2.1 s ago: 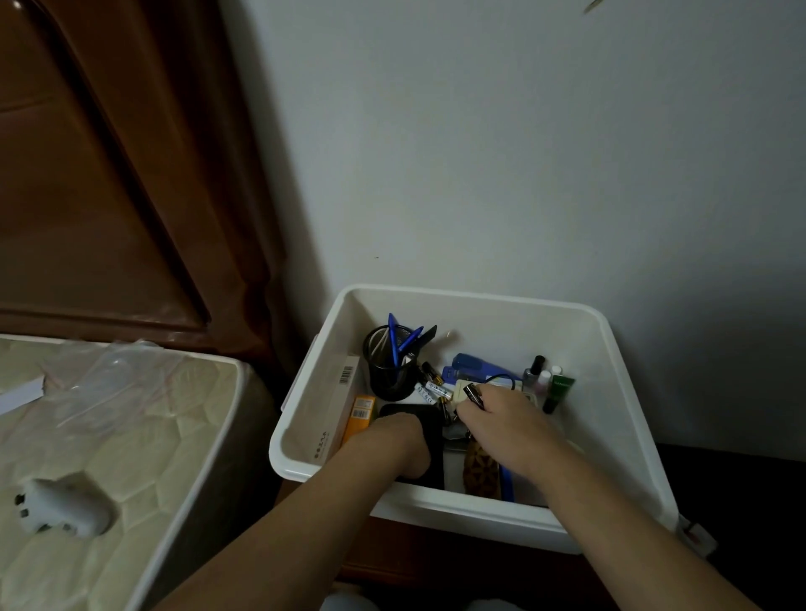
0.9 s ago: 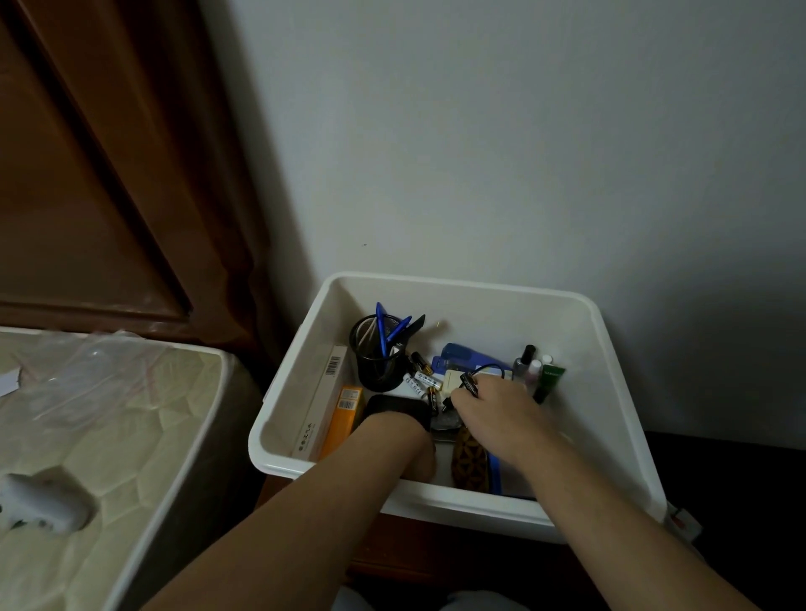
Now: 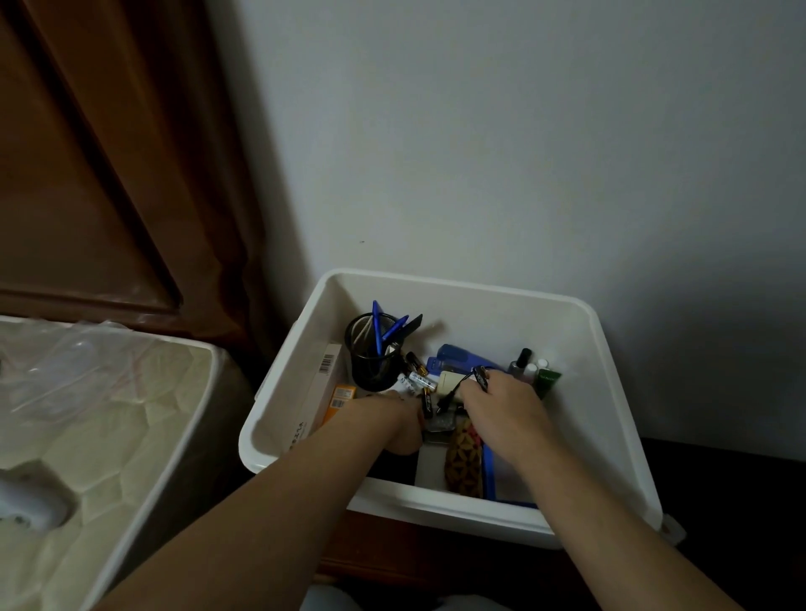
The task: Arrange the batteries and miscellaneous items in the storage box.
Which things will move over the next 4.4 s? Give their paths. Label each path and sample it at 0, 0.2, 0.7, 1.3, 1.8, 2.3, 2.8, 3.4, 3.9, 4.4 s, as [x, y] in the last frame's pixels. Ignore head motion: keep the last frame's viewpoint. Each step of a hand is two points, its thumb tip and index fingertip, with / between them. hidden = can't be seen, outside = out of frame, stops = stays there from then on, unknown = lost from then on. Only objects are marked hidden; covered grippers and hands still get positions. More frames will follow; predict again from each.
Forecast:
handful of batteries: [480, 378] [470, 376] [376, 385] [348, 383] [346, 353] [367, 400] [363, 403] [361, 392] stops
left hand: [408, 438]/[417, 406] [422, 380]/[428, 400] [390, 347]/[415, 363] [359, 348]/[365, 360] [365, 345]/[367, 354] [371, 408]/[374, 400] [367, 411]/[360, 394] [366, 399]/[371, 366] stops
right hand: [467, 384]/[475, 410] [451, 385]/[457, 408] [370, 375]/[381, 344] [390, 330]/[389, 296] [411, 380]/[420, 377] [402, 376]/[407, 366] [371, 382]/[399, 364] [429, 354]/[420, 352] [409, 355]/[415, 354] [415, 354]/[423, 349]

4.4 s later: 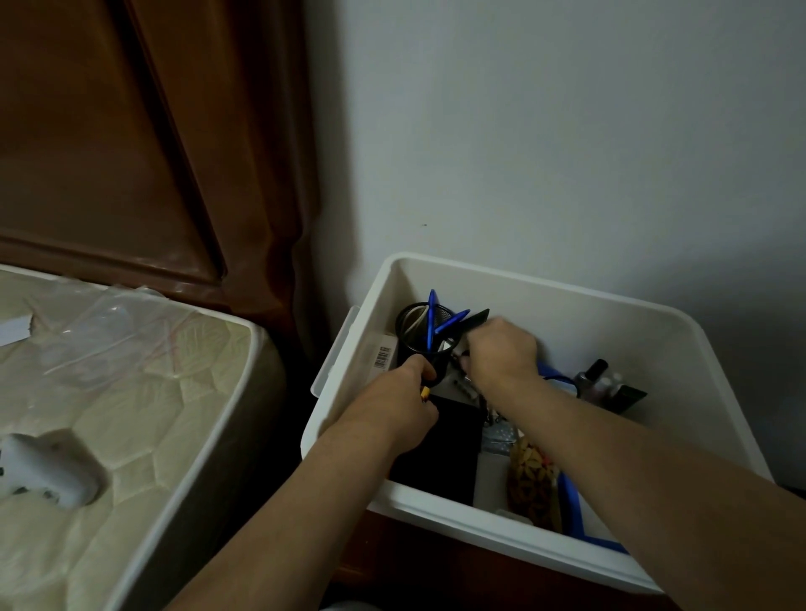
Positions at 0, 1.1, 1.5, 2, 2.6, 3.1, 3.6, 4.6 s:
left hand: [432, 400]/[436, 367] [434, 400]/[437, 369] [434, 401]/[437, 369] [435, 401]/[436, 372] [434, 402]/[437, 376] [437, 403]/[438, 382] [435, 405]/[433, 391] [436, 404]/[433, 394]
right hand: [472, 354]/[480, 348] [471, 356]/[472, 347] [473, 360]/[473, 356] [476, 362]/[473, 352] [471, 359]/[468, 354] [488, 380]/[488, 375] [467, 365]/[463, 368] [465, 381]/[473, 389]

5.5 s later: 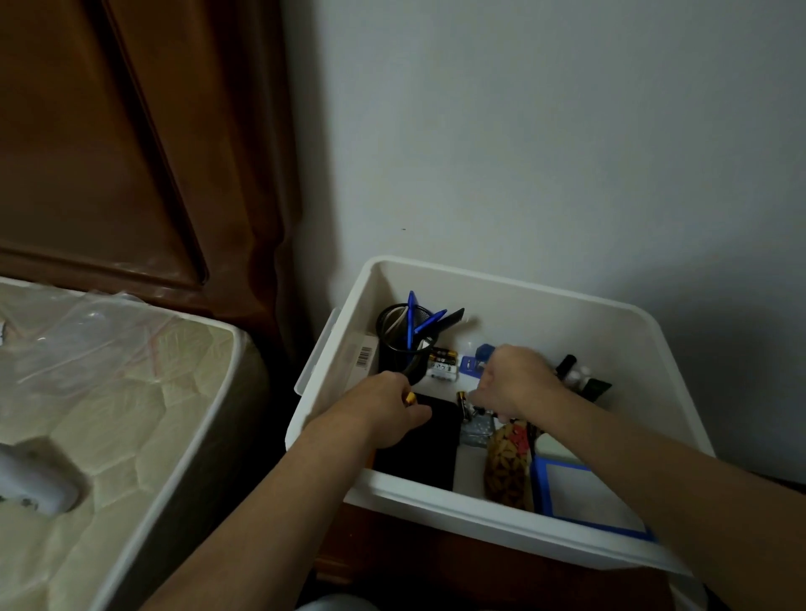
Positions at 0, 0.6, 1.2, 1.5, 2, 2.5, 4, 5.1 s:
handful of batteries: [409, 397] [410, 398] [410, 403] [413, 401] [419, 399] [406, 406] [421, 391] [405, 419]
black and gold battery: hidden hidden hidden hidden [428, 399] [441, 393] hidden [438, 385]
left hand: [432, 405]/[417, 403] [434, 405]/[412, 408] [436, 409]/[409, 419] [439, 411]/[416, 408] [442, 413]/[421, 396] [411, 412]/[407, 391] [433, 408]/[439, 405] [401, 438]/[409, 436]
right hand: [478, 396]/[490, 392] [449, 393]/[471, 391] [437, 376]/[454, 377] [486, 333]/[481, 342] [423, 381]/[419, 375] [451, 391]/[451, 386] [434, 423]/[427, 387] [467, 378]/[476, 373]

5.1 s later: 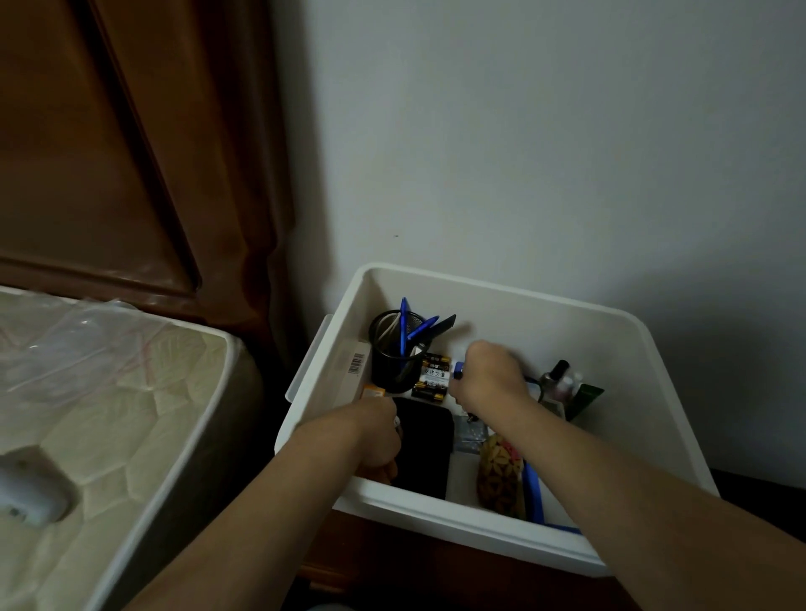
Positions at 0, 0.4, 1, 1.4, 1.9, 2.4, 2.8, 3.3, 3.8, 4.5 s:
handful of batteries: [397, 426] [401, 428] [404, 420] [405, 398] [409, 379] hidden hidden hidden hidden hidden
dark battery with gold tip: hidden hidden hidden hidden [425, 373] [465, 367] [455, 389] stops
left hand: [393, 445]/[401, 443] [393, 450]/[400, 453] [411, 442]/[404, 456] [413, 411]/[416, 418] [422, 393]/[433, 394] [408, 406]/[414, 411] [415, 397]/[416, 414] [413, 399]/[415, 410] [413, 411]/[418, 423] [419, 415]/[421, 420]
right hand: [460, 384]/[468, 380] [460, 382]/[461, 376] [463, 388]/[464, 383] [460, 361]/[451, 357] [427, 380]/[421, 371] [466, 372]/[475, 383] [470, 383]/[470, 376] [479, 382]/[476, 382] [486, 375]/[473, 376] [456, 393]/[451, 384]

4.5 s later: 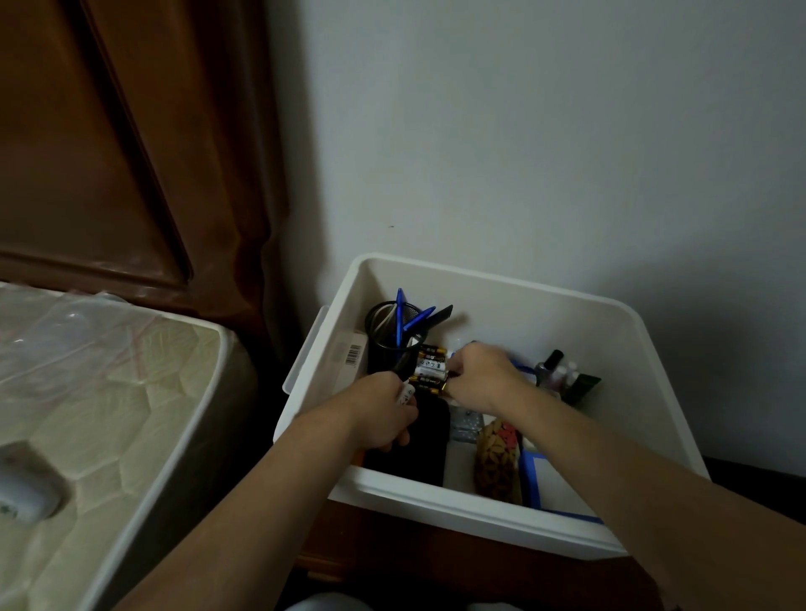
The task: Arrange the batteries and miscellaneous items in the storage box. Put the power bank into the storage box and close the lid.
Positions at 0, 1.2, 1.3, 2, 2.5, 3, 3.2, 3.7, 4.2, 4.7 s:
white battery: [407, 393] [471, 359] [470, 360] [467, 389] hidden hidden hidden hidden hidden hidden
blue power bank with black cable: [560, 489] [560, 489] [560, 489] [560, 489] [560, 489] [560, 489] [560, 489] [560, 489] [709, 560] hidden
left hand: [417, 405]/[419, 410] [413, 434]/[425, 408] [413, 435]/[420, 411] [409, 432]/[420, 411] [411, 433]/[421, 413] [414, 433]/[421, 415] [414, 433]/[421, 415] [430, 371]/[454, 377] [461, 425]/[468, 428] [475, 419]/[486, 416]
right hand: [454, 383]/[448, 375] [480, 348]/[474, 345] [476, 351]/[478, 346] [468, 372]/[480, 375] [454, 409]/[458, 401] [455, 439]/[465, 409] [451, 441]/[460, 413] [511, 480]/[550, 407] [504, 491]/[538, 428] [562, 411]/[560, 414]

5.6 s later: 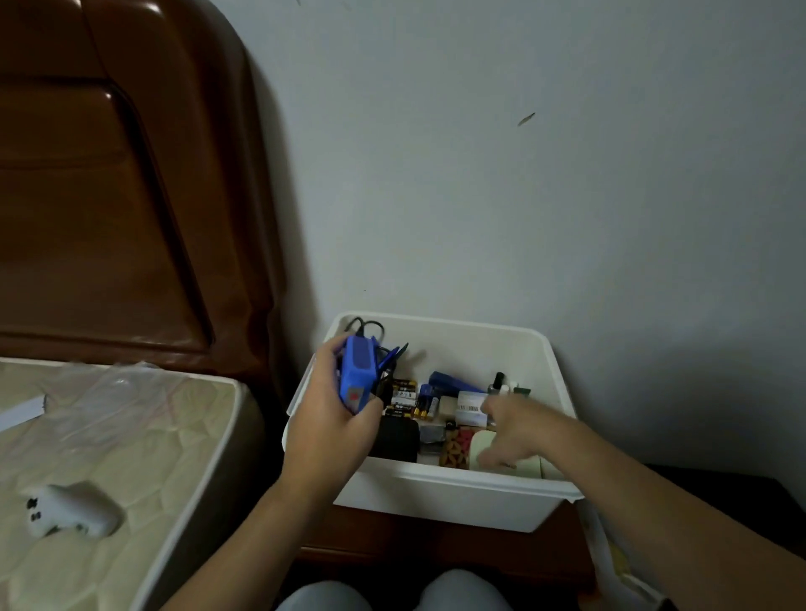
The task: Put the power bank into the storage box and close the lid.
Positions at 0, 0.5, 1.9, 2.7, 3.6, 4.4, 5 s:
blue power bank with black cable: [358, 372] [350, 379] [315, 368] [361, 381] [363, 379] [333, 367] [333, 369]
pale green rounded case: [500, 455] [496, 458] [387, 449] stops
small white barcoded box: [472, 408] [472, 408] [472, 408] [468, 409] [459, 410] [379, 417] [376, 417]
left hand: [371, 395]/[361, 340] [366, 401]/[344, 347] [337, 389]/[307, 339] [368, 408]/[355, 349] [370, 406]/[357, 348] [347, 395]/[322, 337] [347, 392]/[323, 338]
right hand: [481, 460]/[482, 423] [509, 464]/[501, 439] [378, 441]/[380, 424] [470, 415]/[470, 383] [460, 414]/[454, 394] [379, 415]/[370, 407] [371, 428]/[375, 405]

